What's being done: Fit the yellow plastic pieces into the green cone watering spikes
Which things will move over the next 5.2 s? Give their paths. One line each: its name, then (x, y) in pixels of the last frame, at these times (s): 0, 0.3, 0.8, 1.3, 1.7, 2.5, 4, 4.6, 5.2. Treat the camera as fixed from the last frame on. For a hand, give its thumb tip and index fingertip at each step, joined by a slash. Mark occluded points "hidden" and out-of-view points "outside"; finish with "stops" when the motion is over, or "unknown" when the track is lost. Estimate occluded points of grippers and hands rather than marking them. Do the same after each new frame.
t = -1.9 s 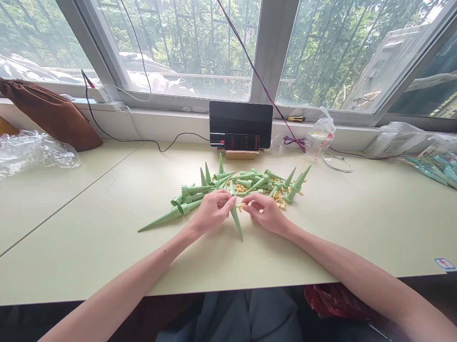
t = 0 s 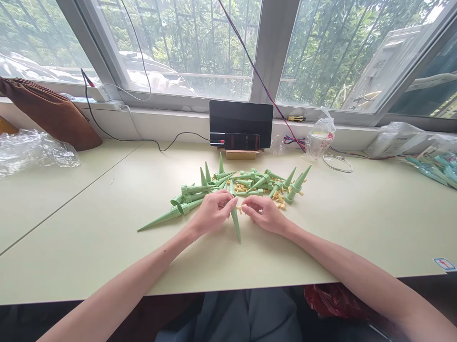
right hand: (242, 208)/(243, 212) (242, 209)/(244, 212) (242, 209)/(242, 207) (243, 206)/(245, 214) (242, 208)/(243, 211) (242, 208)/(244, 214) (242, 208)/(246, 218) (243, 209)/(250, 222) (242, 212)/(247, 218)

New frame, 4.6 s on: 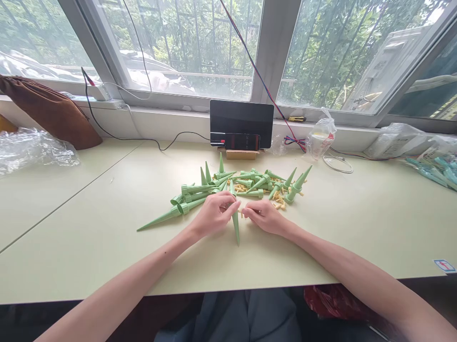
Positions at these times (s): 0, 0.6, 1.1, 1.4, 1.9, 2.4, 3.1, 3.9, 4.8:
right hand: (243, 209)/(250, 222) (242, 212)/(247, 218) (243, 210)/(252, 223) (243, 209)/(252, 223) (242, 211)/(255, 221) (242, 209)/(251, 224) (243, 212)/(250, 223) (242, 211)/(241, 211) (246, 205)/(247, 206)

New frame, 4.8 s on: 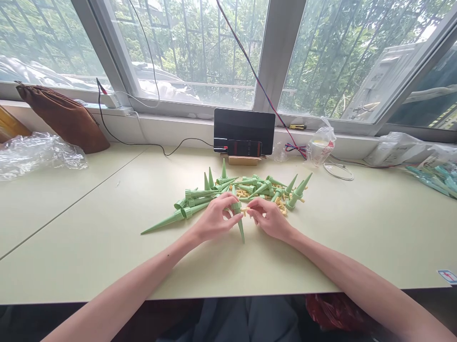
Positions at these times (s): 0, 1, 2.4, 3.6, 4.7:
left hand: (244, 214)/(241, 213) (245, 213)/(241, 210) (245, 217)/(240, 208) (246, 216)/(242, 210) (240, 202)/(240, 198)

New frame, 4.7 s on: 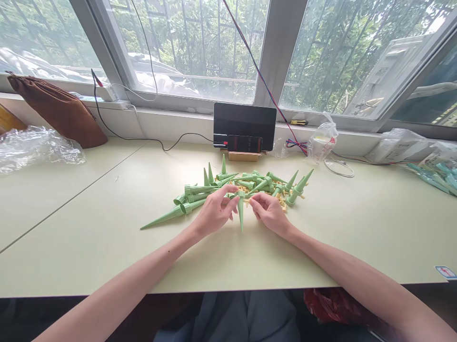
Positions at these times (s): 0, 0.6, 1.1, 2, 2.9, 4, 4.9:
green cone watering spike: (241, 209) (240, 199) (244, 208) (259, 190) (300, 165) stops
small yellow plastic valve: (247, 200) (247, 200) hidden hidden (303, 167) hidden (304, 170)
green cone watering spike: hidden hidden hidden hidden (255, 195) (255, 195) (245, 196)
left hand: (240, 198)/(239, 194) (241, 209)/(242, 203) (244, 217)/(244, 212) (242, 207)/(241, 200) (239, 206)/(238, 205) (238, 206)/(239, 207) (234, 205)/(240, 198)
right hand: (250, 200)/(251, 205) (251, 197)/(252, 206) (248, 204)/(246, 206) (254, 192)/(251, 196) (298, 155)/(300, 161) (283, 143)/(284, 149) (244, 199)/(241, 195)

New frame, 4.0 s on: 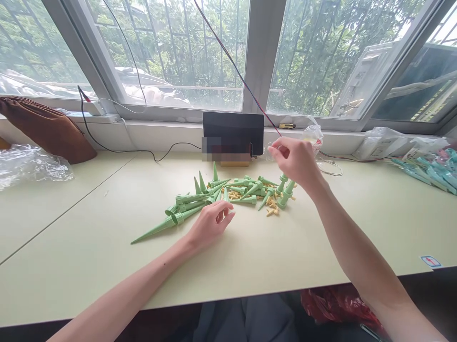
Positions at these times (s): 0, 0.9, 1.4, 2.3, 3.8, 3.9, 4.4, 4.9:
green cone watering spike: (248, 200) (239, 202) (232, 211) (230, 201) (231, 202) (231, 202) (223, 203) (227, 215)
left hand: (232, 213)/(233, 214) (228, 211)/(234, 204) (231, 213)/(237, 208) (234, 206)/(229, 199) (235, 211)/(233, 198) (235, 211)/(232, 199) (229, 208)/(224, 198) (234, 219)/(232, 218)
right hand: (271, 148)/(272, 154) (238, 205)/(235, 201) (232, 216)/(230, 207) (233, 210)/(229, 202) (232, 213)/(227, 200) (232, 213)/(227, 199) (233, 210)/(228, 199) (240, 202)/(233, 193)

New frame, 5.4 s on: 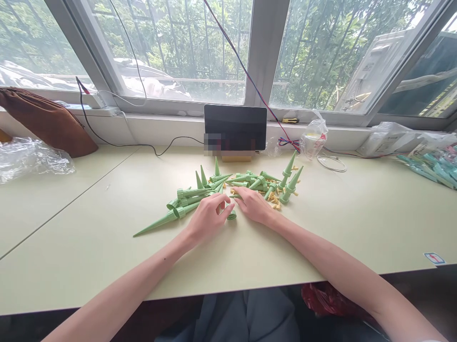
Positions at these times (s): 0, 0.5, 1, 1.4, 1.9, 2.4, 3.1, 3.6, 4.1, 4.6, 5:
left hand: (232, 205)/(230, 208) (227, 202)/(230, 205) (225, 202)/(230, 203) (222, 201)/(231, 202) (223, 197)/(229, 196) (228, 201)/(231, 201) (230, 204)/(232, 206) (230, 205)/(231, 209) (228, 204)/(229, 208) (235, 212)/(232, 203) (232, 212)/(230, 201)
right hand: (237, 199)/(230, 190) (236, 199)/(230, 192) (235, 201)/(234, 196) (237, 201)/(236, 205) (237, 194)/(233, 196) (239, 193)/(237, 198) (240, 195)/(238, 197) (240, 200)/(236, 201) stops

